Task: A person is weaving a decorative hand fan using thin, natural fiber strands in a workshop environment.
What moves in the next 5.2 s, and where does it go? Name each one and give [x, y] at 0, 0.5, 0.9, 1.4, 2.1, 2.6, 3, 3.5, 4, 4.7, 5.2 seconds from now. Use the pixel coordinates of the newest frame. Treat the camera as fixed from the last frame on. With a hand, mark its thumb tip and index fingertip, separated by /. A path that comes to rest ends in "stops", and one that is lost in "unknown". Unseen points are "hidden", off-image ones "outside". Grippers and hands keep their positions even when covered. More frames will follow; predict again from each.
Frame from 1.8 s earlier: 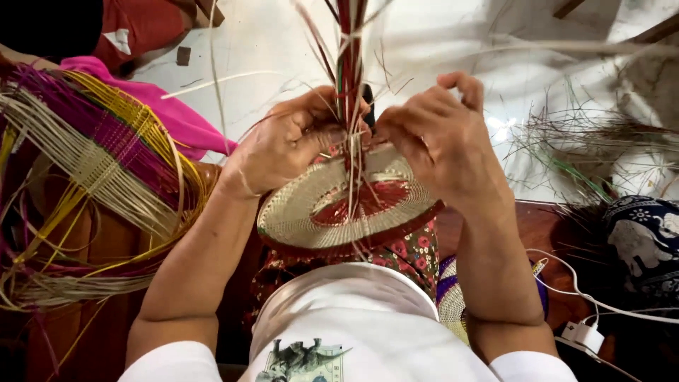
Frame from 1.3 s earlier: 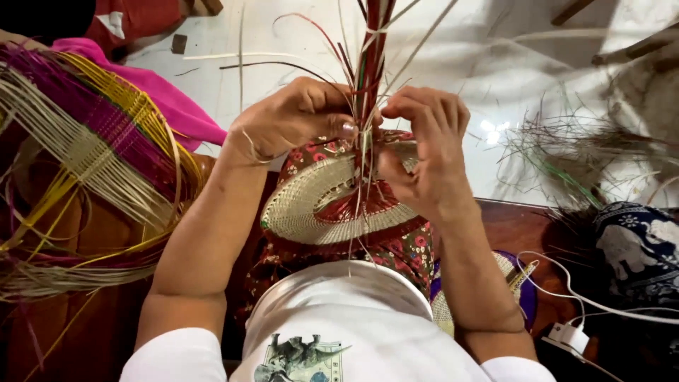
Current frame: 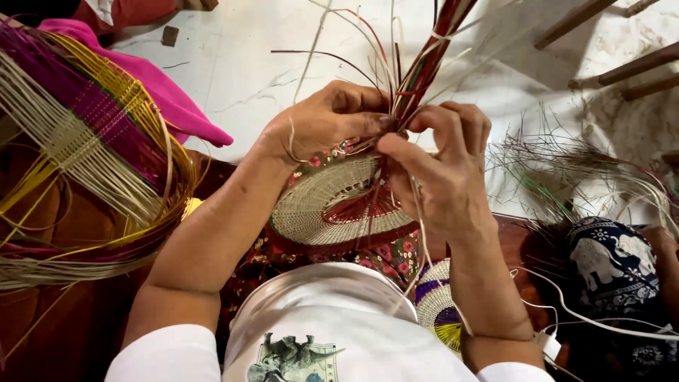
red and cream woven hand fan: [369, 188] [373, 186] [379, 188] [373, 181] [372, 180] [366, 181] [370, 182] [378, 172] [378, 184] [379, 178] [376, 183]
left hand: [397, 125]/[399, 128] [398, 125]/[402, 136] [395, 137]/[401, 141] [376, 121]/[375, 133] [375, 124]/[368, 141] [348, 128]/[364, 128] [389, 111]/[375, 134] [382, 116]/[387, 112] [374, 122]/[390, 110] [372, 120]/[387, 116] [370, 124]/[383, 111]
right hand: [398, 147]/[387, 148] [399, 146]/[395, 138] [409, 108]/[407, 109] [403, 112]/[404, 110] [395, 126]/[390, 128] [391, 116]/[408, 86] [374, 153]/[369, 156] [424, 123]/[424, 79] [396, 142]/[398, 131] [415, 107]/[410, 98] [386, 152]/[388, 160]

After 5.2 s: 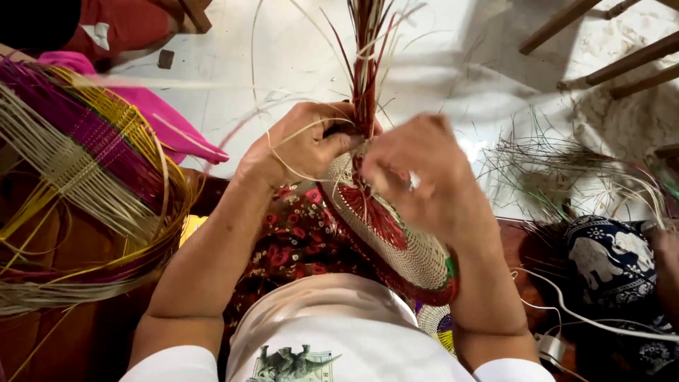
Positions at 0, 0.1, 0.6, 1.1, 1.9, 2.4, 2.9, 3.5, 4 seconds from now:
red and cream woven hand fan: [364, 194] [356, 194] [371, 199] [370, 198] [365, 180] [371, 179] stops
left hand: [355, 138]/[368, 125] [358, 138]/[363, 122] [362, 156]/[320, 175] [374, 144]/[384, 137] [358, 114]/[375, 93] [372, 127]/[389, 110] [381, 124]/[396, 111] [381, 121]/[400, 106] [391, 118]/[398, 118]
right hand: [369, 165]/[372, 172] [361, 190]/[376, 205] [386, 185]/[383, 180] [384, 170]/[389, 168] [394, 118]/[393, 87] [387, 95]/[390, 101] [407, 108]/[392, 96] [390, 101]/[401, 100] [374, 179]/[373, 181]

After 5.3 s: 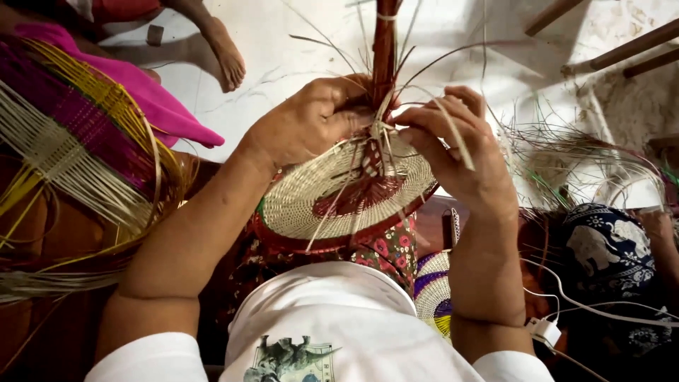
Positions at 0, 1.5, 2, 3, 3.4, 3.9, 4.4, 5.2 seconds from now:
red and cream woven hand fan: [369, 175] [356, 177] [360, 178] [365, 177] [358, 178] [368, 180] [366, 180] [376, 181]
left hand: [365, 130]/[374, 115] [376, 117]/[386, 106] [378, 121]/[390, 109] [372, 119]/[377, 121] [380, 117]/[367, 126] [368, 126]/[370, 137] [364, 120]/[374, 126] [377, 126]/[380, 132]
right hand: [400, 133]/[400, 124] [360, 196]/[345, 191] [380, 140]/[381, 126] [406, 154]/[397, 131] [381, 175]/[365, 171] [394, 111]/[387, 109] [395, 101]/[397, 83] [421, 116]/[401, 101]

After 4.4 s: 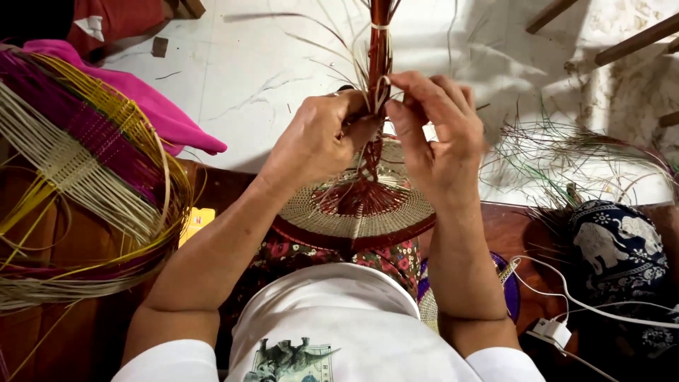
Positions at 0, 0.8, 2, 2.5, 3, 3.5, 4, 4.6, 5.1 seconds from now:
red and cream woven hand fan: [364, 180] [373, 181] [363, 177] [360, 179] [367, 180] [359, 164] [350, 177] [349, 169] [351, 163]
left hand: [361, 121]/[372, 127] [374, 127]/[377, 133] [359, 126]/[371, 117] [361, 123]/[378, 112] [362, 129]/[362, 140] [361, 100]/[380, 75] [356, 125]/[379, 102] [365, 106]/[383, 100] [356, 109]/[379, 103]
right hand: [389, 101]/[390, 84] [413, 115]/[394, 101] [395, 105]/[395, 97] [364, 161]/[363, 154] [381, 134]/[375, 142] [396, 105]/[397, 81] [374, 89]/[370, 97] [369, 112]/[375, 103] [384, 94]/[391, 65]

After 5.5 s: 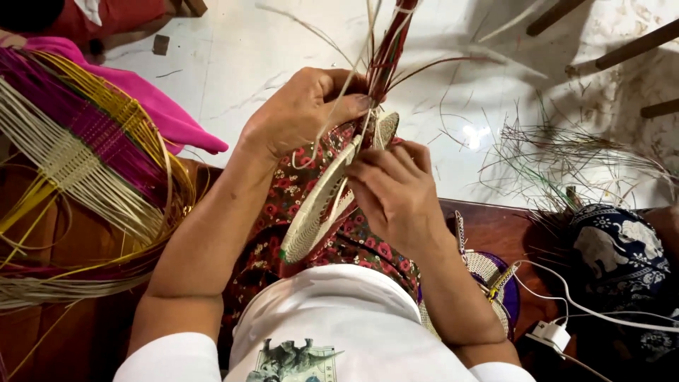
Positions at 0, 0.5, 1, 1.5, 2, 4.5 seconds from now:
red and cream woven hand fan: [348, 170] [353, 170] [360, 171] [357, 176] [357, 180] [395, 177]
left hand: [371, 104]/[378, 103] [370, 113]/[379, 104] [371, 129]/[374, 121] [359, 109]/[375, 109] [366, 120]/[372, 126] [405, 93]/[401, 99]
right hand: [350, 173]/[346, 172] [377, 129]/[381, 124] [415, 115]/[411, 120] [402, 123]/[405, 103] [387, 115]/[389, 105] [442, 118]/[455, 119]

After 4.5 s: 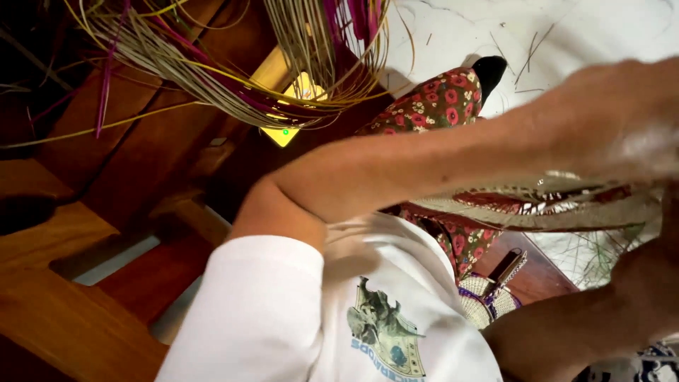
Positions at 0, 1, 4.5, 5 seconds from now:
smartphone with yellow screen: [292, 111] [292, 111] [308, 105] [308, 105]
left hand: outside/[646, 134] [646, 155]/[651, 82] [311, 134]/[278, 86] [320, 129]/[281, 95]
right hand: [677, 187]/outside [664, 162]/[672, 165] unknown

